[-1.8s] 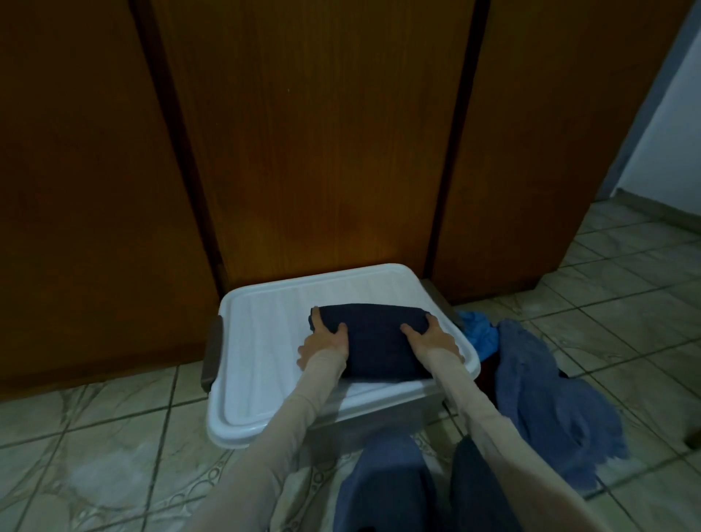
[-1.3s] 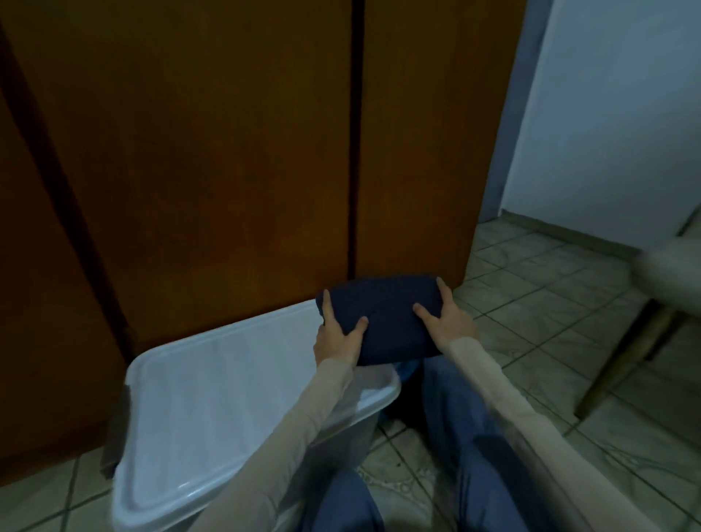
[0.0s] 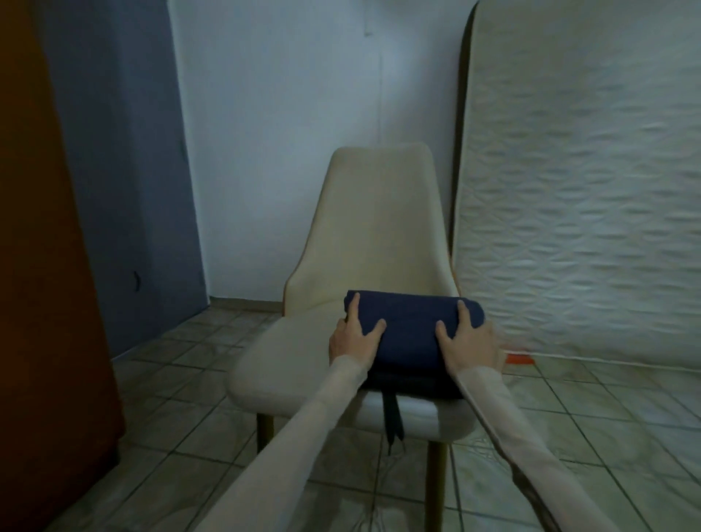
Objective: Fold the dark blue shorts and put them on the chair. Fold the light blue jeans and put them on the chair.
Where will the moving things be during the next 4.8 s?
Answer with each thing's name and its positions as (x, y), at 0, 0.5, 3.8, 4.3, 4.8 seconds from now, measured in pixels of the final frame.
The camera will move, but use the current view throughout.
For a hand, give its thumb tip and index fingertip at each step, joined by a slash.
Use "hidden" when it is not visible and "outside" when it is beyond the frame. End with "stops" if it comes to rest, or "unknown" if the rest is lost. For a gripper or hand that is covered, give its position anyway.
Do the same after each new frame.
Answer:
dark blue shorts: (412, 329) (415, 335) (194, 455) stops
left hand: (384, 317)/(354, 291) (394, 323)/(392, 304) outside unknown
right hand: (440, 318)/(465, 298) (423, 327)/(434, 310) unknown

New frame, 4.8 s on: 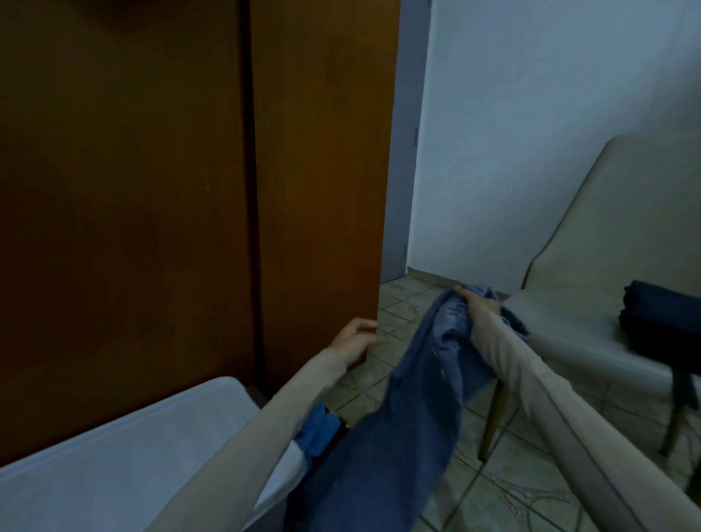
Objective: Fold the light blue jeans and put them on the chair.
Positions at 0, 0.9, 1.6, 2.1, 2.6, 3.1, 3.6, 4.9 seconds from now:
light blue jeans: (411, 428) (331, 418) (299, 435) (239, 449) (190, 461) (198, 482) (165, 512) (179, 492)
left hand: (383, 338)/(380, 324) (337, 272)/(343, 273) (263, 316)/(260, 314) unknown
right hand: (444, 285)/(464, 305) (403, 350)/(422, 314) unknown

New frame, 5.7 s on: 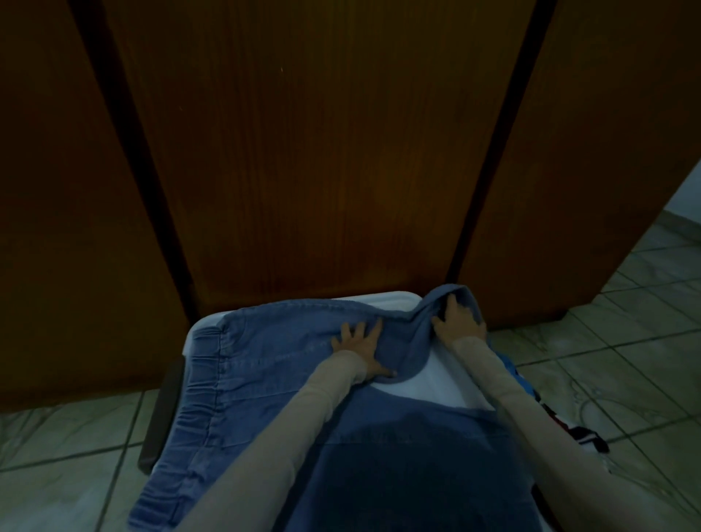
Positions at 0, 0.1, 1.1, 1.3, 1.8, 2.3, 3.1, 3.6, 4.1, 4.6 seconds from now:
light blue jeans: (361, 400) (360, 400) (352, 397) (352, 399) (353, 400) (355, 402) (350, 396) (351, 395) (354, 410) (348, 414)
left hand: (395, 371)/(379, 314) (396, 372)/(374, 308) (380, 340)/(358, 307) (377, 342)/(358, 310) (375, 343)/(357, 311) (374, 349)/(365, 320) (377, 362)/(365, 323) (375, 359)/(365, 322) (345, 398)/(342, 362) (318, 432)/(317, 387)
right hand: (434, 313)/(449, 291) (429, 321)/(448, 304) (415, 300)/(433, 267) (414, 300)/(413, 288) (477, 309)/(470, 277) (472, 329)/(456, 324) (425, 332)/(434, 299) (426, 333)/(436, 305) (428, 407)/(424, 371) (561, 421)/(545, 412)

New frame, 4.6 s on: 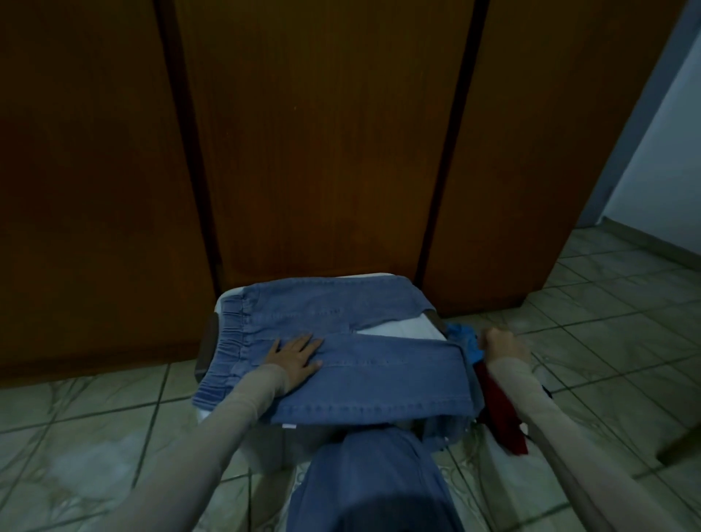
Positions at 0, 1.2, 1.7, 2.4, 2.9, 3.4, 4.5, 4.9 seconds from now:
light blue jeans: (342, 349) (347, 338) (346, 326) (339, 326) (350, 329) (353, 328) (345, 329) (344, 328)
left hand: (320, 359)/(318, 333) (305, 348)/(306, 344) (299, 292)/(298, 286) (361, 316)/(367, 295) (364, 337)/(366, 312) (371, 329)/(366, 305) (435, 317)/(429, 299) (416, 304)/(412, 305)
right hand: (493, 345)/(484, 343) (439, 341)/(439, 334) (404, 286)/(428, 292) (416, 303)/(415, 279) (458, 306)/(453, 306) (465, 270)/(470, 281) (450, 331)/(448, 312) (453, 319)/(461, 299)

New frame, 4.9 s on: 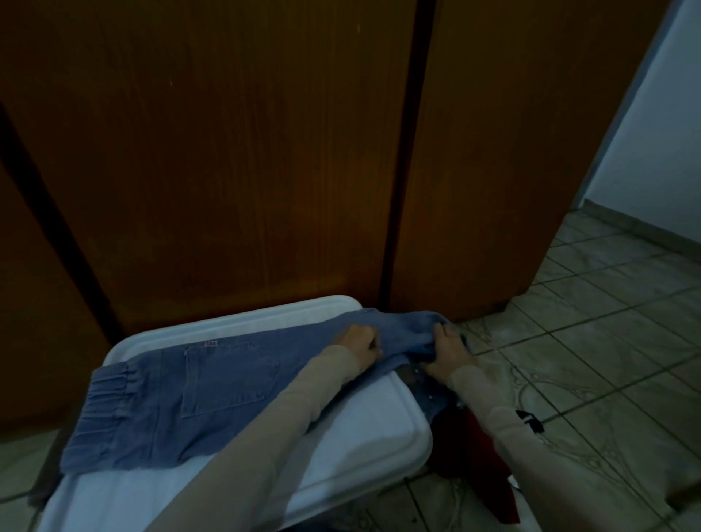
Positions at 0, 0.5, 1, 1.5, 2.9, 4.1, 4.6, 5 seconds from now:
light blue jeans: (285, 375) (285, 374) (289, 373) (285, 374) (244, 370) (237, 381) (238, 381) (197, 381)
left hand: (375, 339)/(371, 338) (358, 333)/(359, 316) (357, 330)/(362, 290) (378, 351)/(378, 327) (132, 395)/(163, 353) (246, 421)/(258, 391) (228, 413)/(258, 394) (150, 374)/(180, 373)
right hand: (423, 353)/(433, 324) (454, 319)/(452, 305) (442, 283)/(456, 273) (395, 335)/(393, 323) (229, 422)/(214, 373) (359, 365)/(358, 354) (378, 337)/(393, 324) (267, 400)/(230, 379)

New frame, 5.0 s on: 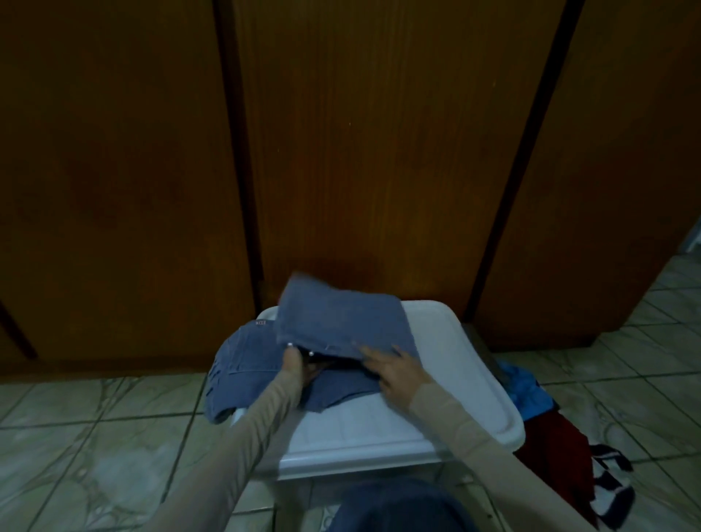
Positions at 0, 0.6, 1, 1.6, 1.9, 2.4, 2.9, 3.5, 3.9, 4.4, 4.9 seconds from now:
light blue jeans: (329, 346) (322, 355) (329, 354) (378, 363) (368, 363) (351, 370) (348, 372) (372, 365) (358, 384) (356, 382) (356, 367)
left hand: (298, 334)/(311, 339) (275, 355)/(270, 360) (290, 357)/(281, 356) (348, 370)/(344, 360) (302, 345)/(300, 339) (276, 356)/(258, 325) (299, 384)/(308, 353) (353, 386)/(345, 352) (299, 369)/(304, 330) (310, 437)/(330, 399) (316, 374)/(307, 398)
right hand: (382, 370)/(354, 349) (400, 378)/(389, 350) (424, 343)/(412, 324) (489, 359)/(483, 342) (464, 371)/(463, 352) (416, 372)/(416, 365) (391, 367)/(392, 355) (434, 373)/(437, 350) (417, 400)/(410, 412) (417, 413)/(394, 384) (397, 381)/(414, 408)

